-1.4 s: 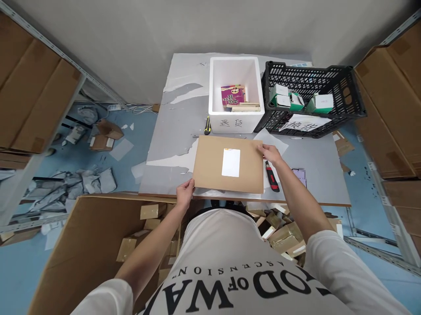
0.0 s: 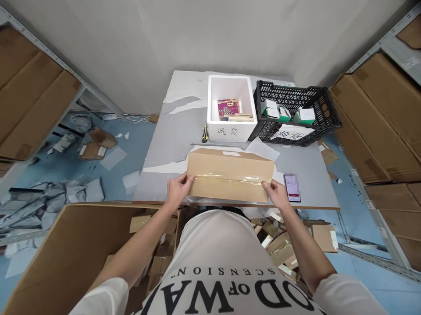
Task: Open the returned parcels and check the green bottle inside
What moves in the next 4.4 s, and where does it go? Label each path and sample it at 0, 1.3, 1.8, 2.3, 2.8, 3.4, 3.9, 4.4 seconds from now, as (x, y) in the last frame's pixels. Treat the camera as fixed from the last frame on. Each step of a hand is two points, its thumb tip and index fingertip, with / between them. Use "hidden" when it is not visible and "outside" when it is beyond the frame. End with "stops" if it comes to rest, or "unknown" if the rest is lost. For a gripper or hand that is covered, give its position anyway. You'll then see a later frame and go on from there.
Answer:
taped brown cardboard parcel with white labels: (230, 175) (230, 164) (230, 166) (232, 166) (228, 173) (228, 171) stops
left hand: (193, 179)/(192, 175) (199, 183)/(194, 171) (199, 186)/(198, 183) (195, 172)/(196, 167) (199, 166)/(198, 167) (199, 167)/(198, 165) (202, 197)/(201, 188) (201, 193)/(200, 187)
right hand: (262, 184)/(261, 185) (270, 166)/(263, 169) (254, 188)/(255, 185) (259, 180)/(257, 180) (258, 172)/(257, 175) (260, 171)/(258, 172) (252, 201)/(255, 189) unknown

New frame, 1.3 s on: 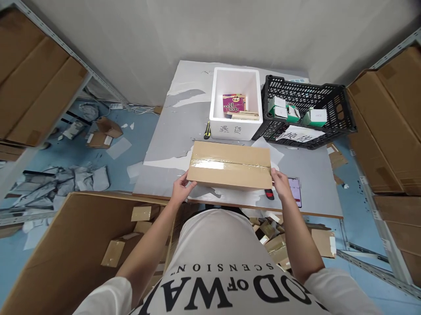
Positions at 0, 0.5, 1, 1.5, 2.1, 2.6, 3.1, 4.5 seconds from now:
taped brown cardboard parcel with white labels: (230, 165) (231, 166) (232, 167) (228, 174) (227, 171) (228, 171) (228, 168) (232, 159)
left hand: (197, 183)/(192, 169) (197, 185)/(196, 181) (193, 171)/(195, 165) (198, 165)/(197, 165) (199, 165)/(198, 163) (199, 196)/(199, 187) (198, 192)/(198, 186) (195, 149)/(192, 162)
right hand: (272, 170)/(264, 172) (254, 191)/(255, 188) (259, 184)/(258, 182) (259, 174)/(258, 177) (262, 173)/(259, 174) (251, 203)/(255, 191) unknown

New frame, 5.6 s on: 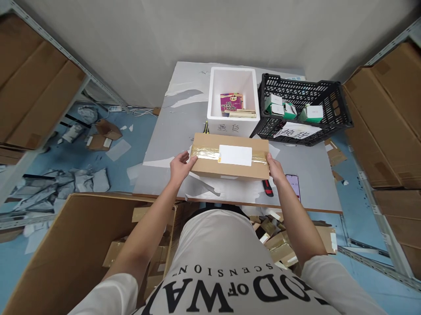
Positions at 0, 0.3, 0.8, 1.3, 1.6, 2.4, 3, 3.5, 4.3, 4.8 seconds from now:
taped brown cardboard parcel with white labels: (230, 157) (229, 157) (232, 167) (229, 168) (228, 169) (229, 170) (230, 168) (230, 159) stops
left hand: (195, 158)/(189, 152) (195, 172)/(195, 165) (195, 166)/(194, 161) (200, 158)/(198, 162) (198, 160)/(199, 165) (201, 193)/(200, 183) (197, 181)/(195, 173) (199, 164)/(194, 154) (213, 178)/(211, 169) (220, 182)/(220, 170)
right hand: (269, 154)/(260, 159) (258, 177)/(259, 168) (263, 173)/(260, 174) (258, 161)/(256, 169) (258, 162)/(255, 168) (251, 198)/(252, 193) (261, 188)/(260, 182) (264, 160)/(262, 168) (266, 165)/(262, 163) (260, 179)/(261, 176)

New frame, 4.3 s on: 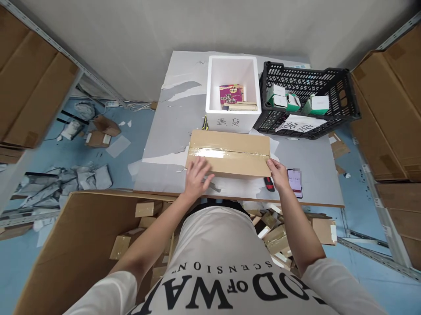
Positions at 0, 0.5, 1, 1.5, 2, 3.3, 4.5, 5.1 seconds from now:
red and black utility knife: (269, 183) (267, 180) (281, 128) (201, 146) (200, 147) (292, 159) (285, 170) (289, 183)
left hand: (212, 175)/(210, 166) (220, 179)/(220, 167) (214, 171)/(216, 160) (218, 178)/(214, 162) (217, 179)/(215, 162) (216, 178)/(214, 162) (224, 174)/(214, 150) (224, 175)/(214, 151)
right hand: (268, 161)/(263, 158) (261, 174)/(262, 171) (278, 141)/(282, 122) (211, 150)/(199, 145) (216, 147)/(199, 145) (316, 164)/(292, 156) (285, 172)/(285, 161) (289, 188)/(284, 175)

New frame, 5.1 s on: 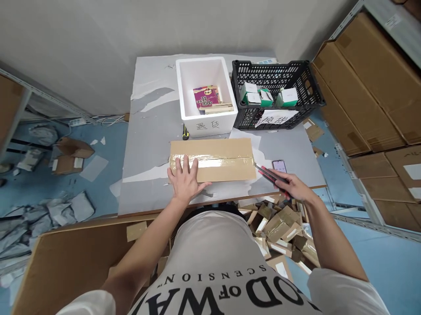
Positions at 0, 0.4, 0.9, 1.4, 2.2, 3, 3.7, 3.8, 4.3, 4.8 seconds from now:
taped brown cardboard parcel with white labels: (212, 160) (212, 160) (213, 160) (213, 159) (207, 159) (216, 161) (216, 160) (216, 160) (220, 159) (202, 162)
red and black utility knife: (274, 179) (281, 190) (266, 177) (260, 177) (237, 119) (246, 128) (250, 202) (248, 201) (266, 189) (246, 140)
left hand: (211, 182)/(197, 159) (211, 181)/(197, 158) (177, 154)/(173, 146) (175, 142)/(179, 145) (182, 191)/(179, 182) (201, 196)/(194, 186) (197, 120)/(199, 118) (199, 122)/(202, 121) (187, 126)/(190, 124) (156, 171)/(156, 170)
right hand: (275, 182)/(269, 170) (285, 194)/(279, 180) (264, 182)/(263, 176) (258, 181)/(259, 177) (234, 119)/(236, 120) (244, 133)/(247, 129) (254, 205)/(251, 195) (252, 203)/(250, 194) (267, 191)/(264, 184) (247, 139)/(244, 140)

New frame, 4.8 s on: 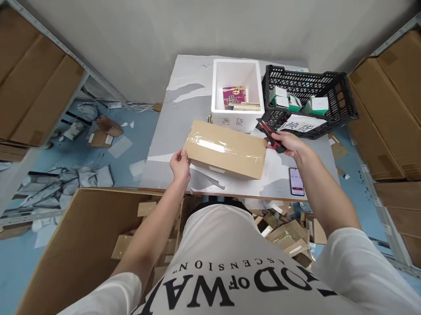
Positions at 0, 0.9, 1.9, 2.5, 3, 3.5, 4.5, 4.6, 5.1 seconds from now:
red and black utility knife: (270, 136) (274, 135) (282, 161) (287, 168) (287, 188) (280, 186) (268, 182) stops
left hand: (184, 150)/(184, 150) (193, 161)/(188, 154) (229, 172)/(221, 145) (230, 173)/(220, 146) unknown
right hand: (271, 135)/(268, 135) (272, 135)/(272, 133) (281, 166)/(283, 155) (289, 176)/(284, 163) (288, 192)/(283, 179) unknown

